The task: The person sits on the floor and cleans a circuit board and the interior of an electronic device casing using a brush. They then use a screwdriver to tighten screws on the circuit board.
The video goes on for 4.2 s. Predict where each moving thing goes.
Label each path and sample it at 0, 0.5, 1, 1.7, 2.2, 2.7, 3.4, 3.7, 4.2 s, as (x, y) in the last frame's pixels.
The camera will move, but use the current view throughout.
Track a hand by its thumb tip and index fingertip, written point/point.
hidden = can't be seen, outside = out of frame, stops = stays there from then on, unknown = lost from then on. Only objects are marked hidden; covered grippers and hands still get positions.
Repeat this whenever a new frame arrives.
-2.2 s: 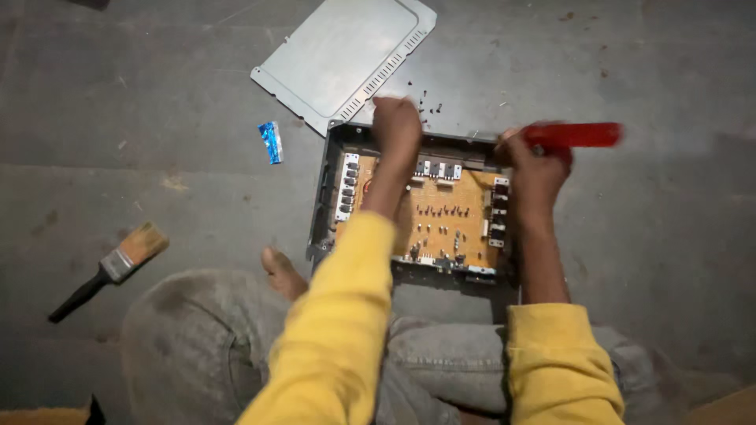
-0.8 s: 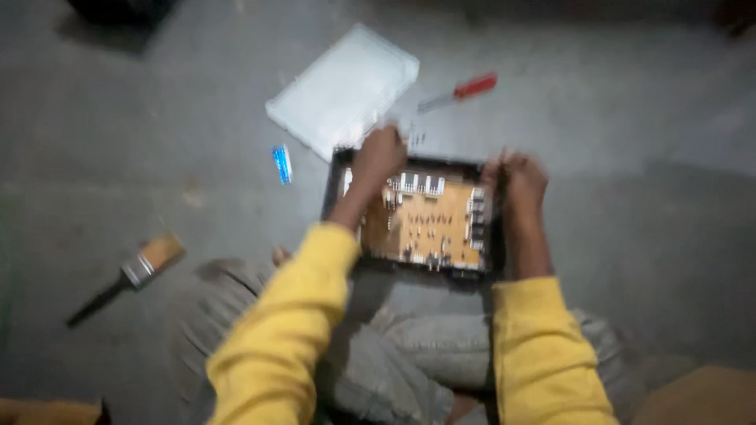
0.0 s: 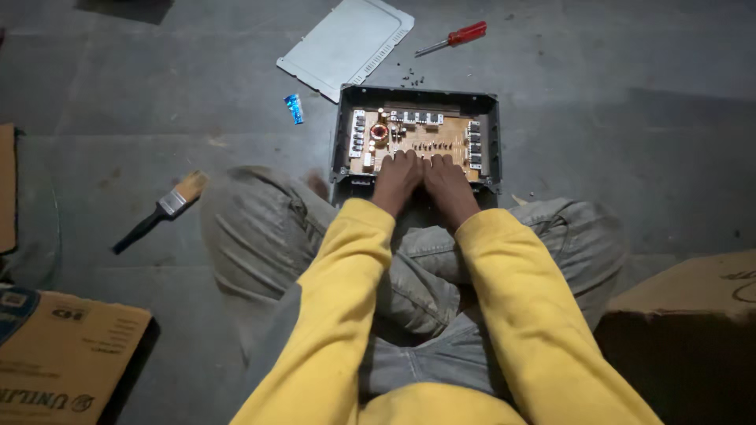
circuit board: (416, 143) (429, 123) (422, 70) (436, 59) (419, 102) (415, 116) (417, 88) (417, 88) (382, 90)
black-handled paintbrush: (165, 209) (165, 209) (165, 209) (165, 209) (165, 209) (208, 151) (292, 39) (447, 117) (471, 109)
left hand: (411, 170)/(412, 166) (418, 134)/(420, 101) (343, 75)/(359, 84) (349, 49)/(382, 57) (389, 94)/(391, 100) (233, 101)/(226, 98) (308, 62)/(293, 61) (421, 116)/(428, 126) (415, 141)/(367, 101)
right hand: (431, 179)/(428, 163) (433, 152)/(439, 134) (451, 104)/(472, 87) (492, 87)/(472, 101) (464, 116)/(461, 138) (459, 121)/(458, 145) (444, 113)/(459, 90) (444, 112)/(446, 91) (467, 146)/(465, 131)

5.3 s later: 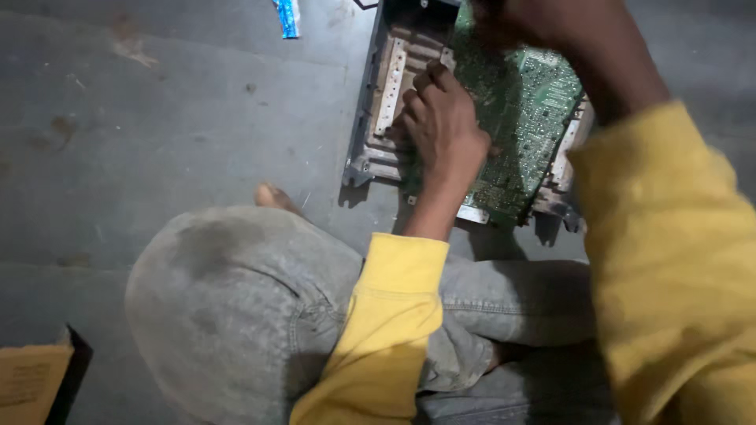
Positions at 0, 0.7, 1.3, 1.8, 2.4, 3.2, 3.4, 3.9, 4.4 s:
circuit board: (514, 118) (509, 127) (573, 110) (569, 120) (575, 137) (572, 83) (591, 94) (665, 103) (639, 126)
black-handled paintbrush: hidden (535, 14) (646, 141) (603, 189) (725, 77) (604, 121) (610, 136) (644, 134) (653, 139)
left hand: (470, 129)/(433, 66) (427, 92)/(398, 74) (391, 34)/(421, 49) (409, 38)/(438, 59) (423, 35)/(442, 49) (465, 31)/(482, 29) (474, 24)/(483, 24) (476, 11)/(510, 34) (477, 17)/(511, 46)
right hand: (507, 10)/(512, 15) (503, 42)/(515, 23) (568, 146)/(568, 128) (566, 175)/(577, 153) (678, 83)/(647, 69) (547, 122)/(535, 98) (543, 130)/(521, 115) (565, 134)/(559, 101) (561, 146)/(550, 122)

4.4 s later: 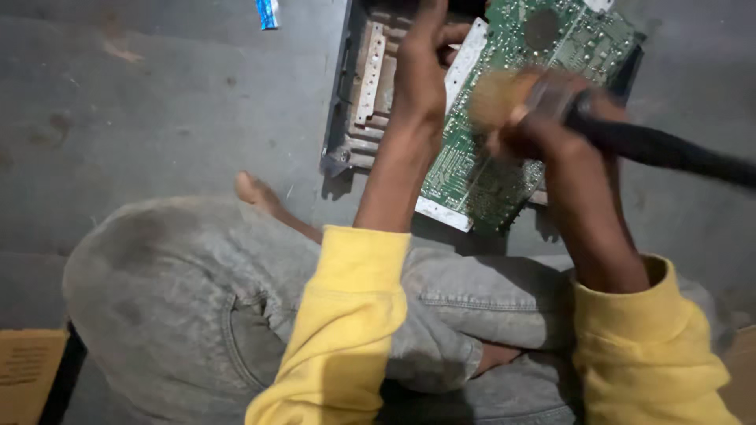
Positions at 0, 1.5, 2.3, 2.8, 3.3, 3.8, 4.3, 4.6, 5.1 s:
circuit board: (520, 100) (503, 112) (512, 130) (509, 135) (508, 132) (508, 125) (508, 128) (500, 124) (501, 124)
black-handled paintbrush: (597, 122) (566, 177) (670, 31) (660, 9) (623, 48) (657, 48) (711, 61) (663, 90) (578, 192)
left hand: (430, 10)/(477, 38) (401, 18)/(465, 52) (476, 23)/(500, 30) (499, 86)/(488, 50) (505, 78)/(490, 45) (497, 70)/(481, 52) (492, 68)/(473, 53) (486, 68)/(466, 57) (494, 86)/(465, 67)
right hand: (519, 134)/(510, 111) (488, 175)/(478, 161) outside outside (560, 10)/outside (616, 38)/(590, 33) (635, 70)/(622, 53) (608, 75)/(582, 79) (543, 188)/(514, 183)

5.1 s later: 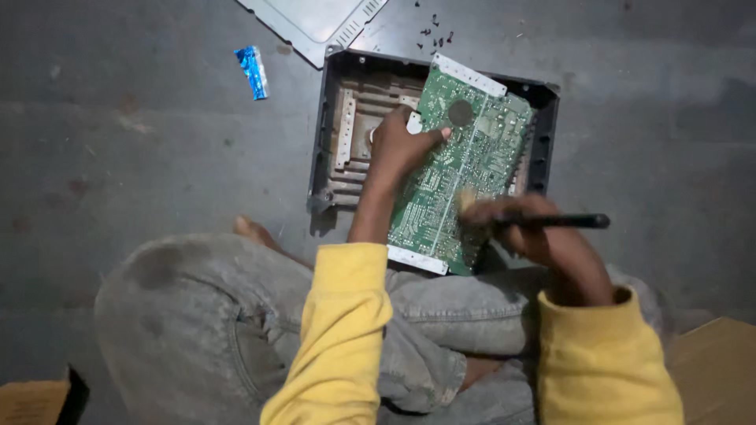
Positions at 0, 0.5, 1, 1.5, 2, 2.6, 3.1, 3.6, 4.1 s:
circuit board: (458, 165) (456, 158) (440, 113) (396, 106) (405, 110) (407, 114) (413, 108) (410, 103) (421, 111)
black-handled paintbrush: (526, 218) (511, 213) (646, 170) (508, 179) (483, 36) (589, 157) (477, 202) (445, 208) (616, 138)
left hand: (447, 135)/(424, 120) (446, 133)/(406, 97) (416, 97)/(393, 85) (380, 101)/(356, 98) (385, 101)/(358, 98) (382, 102)/(357, 98) (382, 101)/(359, 100) (376, 96)/(355, 99) (386, 101)/(377, 87)
right hand: (496, 217)/(473, 215) (477, 230)/(454, 217) (608, 157)/(589, 125) (470, 160)/(475, 145) (439, 61)/(439, 34) (531, 158)/(527, 140) (447, 206)/(441, 178) (427, 210)/(412, 187) (566, 136)/(550, 113)

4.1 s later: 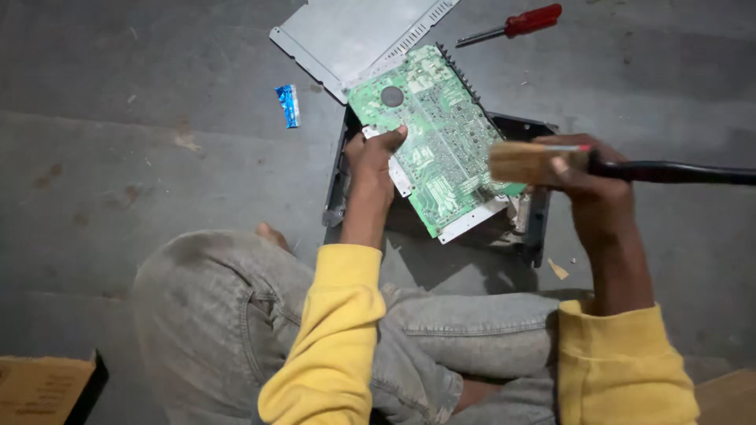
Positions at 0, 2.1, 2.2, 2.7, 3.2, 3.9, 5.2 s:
black-handled paintbrush: (602, 168) (523, 180) (509, 191) (491, 182) (436, 139) (400, 178) (430, 159)
black metal device casing: (439, 183) (433, 183) (428, 187) (419, 178) (422, 177) (398, 185) (403, 186)
left hand: (404, 131)/(397, 119) (366, 115)/(354, 117) (362, 114)/(352, 118) (352, 109)/(345, 119) (342, 104)/(343, 116) (343, 106)/(347, 117) (365, 123)/(361, 122)
right hand: (557, 164)/(545, 145) (505, 174)/(512, 171) (495, 174)/(498, 171) (478, 167)/(483, 165) (429, 127)/(433, 124) (389, 174)/(402, 168) (420, 167)/(418, 147)

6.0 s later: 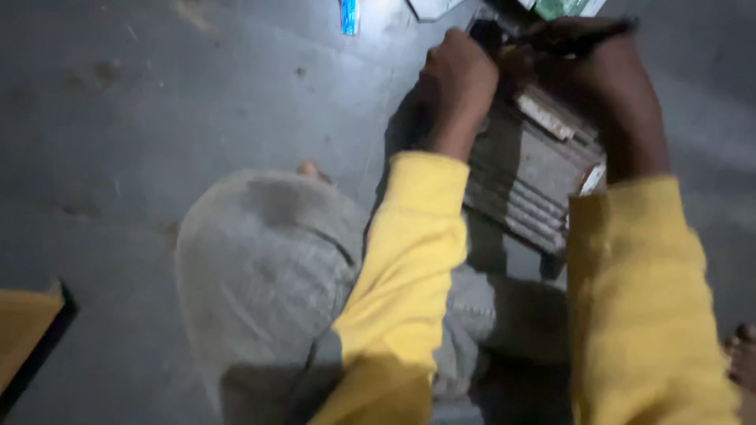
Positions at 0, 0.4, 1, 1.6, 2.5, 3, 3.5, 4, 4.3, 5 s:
black-handled paintbrush: (561, 42) (585, 77) (538, 43) (697, 164) (588, 235) (533, 208) (593, 186) (555, 185) (552, 189) (547, 178)
black metal device casing: (526, 148) (534, 149) (536, 146) (538, 147) (544, 143) (551, 150) (543, 148) (538, 142) (538, 144) (549, 145)
left hand: (467, 53)/(460, 47) (477, 55)/(468, 47) (490, 51)/(471, 47) (481, 51)/(474, 45) (489, 52)/(474, 44) (493, 56)/(482, 45) (489, 52)/(474, 41) (486, 57)/(467, 44) (490, 58)/(466, 46) (487, 52)/(466, 42)
right hand: (527, 56)/(524, 34) (565, 93)/(568, 75) (506, 62)/(509, 36) (677, 146)/(680, 142) (589, 215)/(573, 210) (550, 208)/(535, 178) (572, 189)/(556, 175) (559, 193)/(544, 170) (529, 191)/(517, 179) (531, 187)/(527, 166)

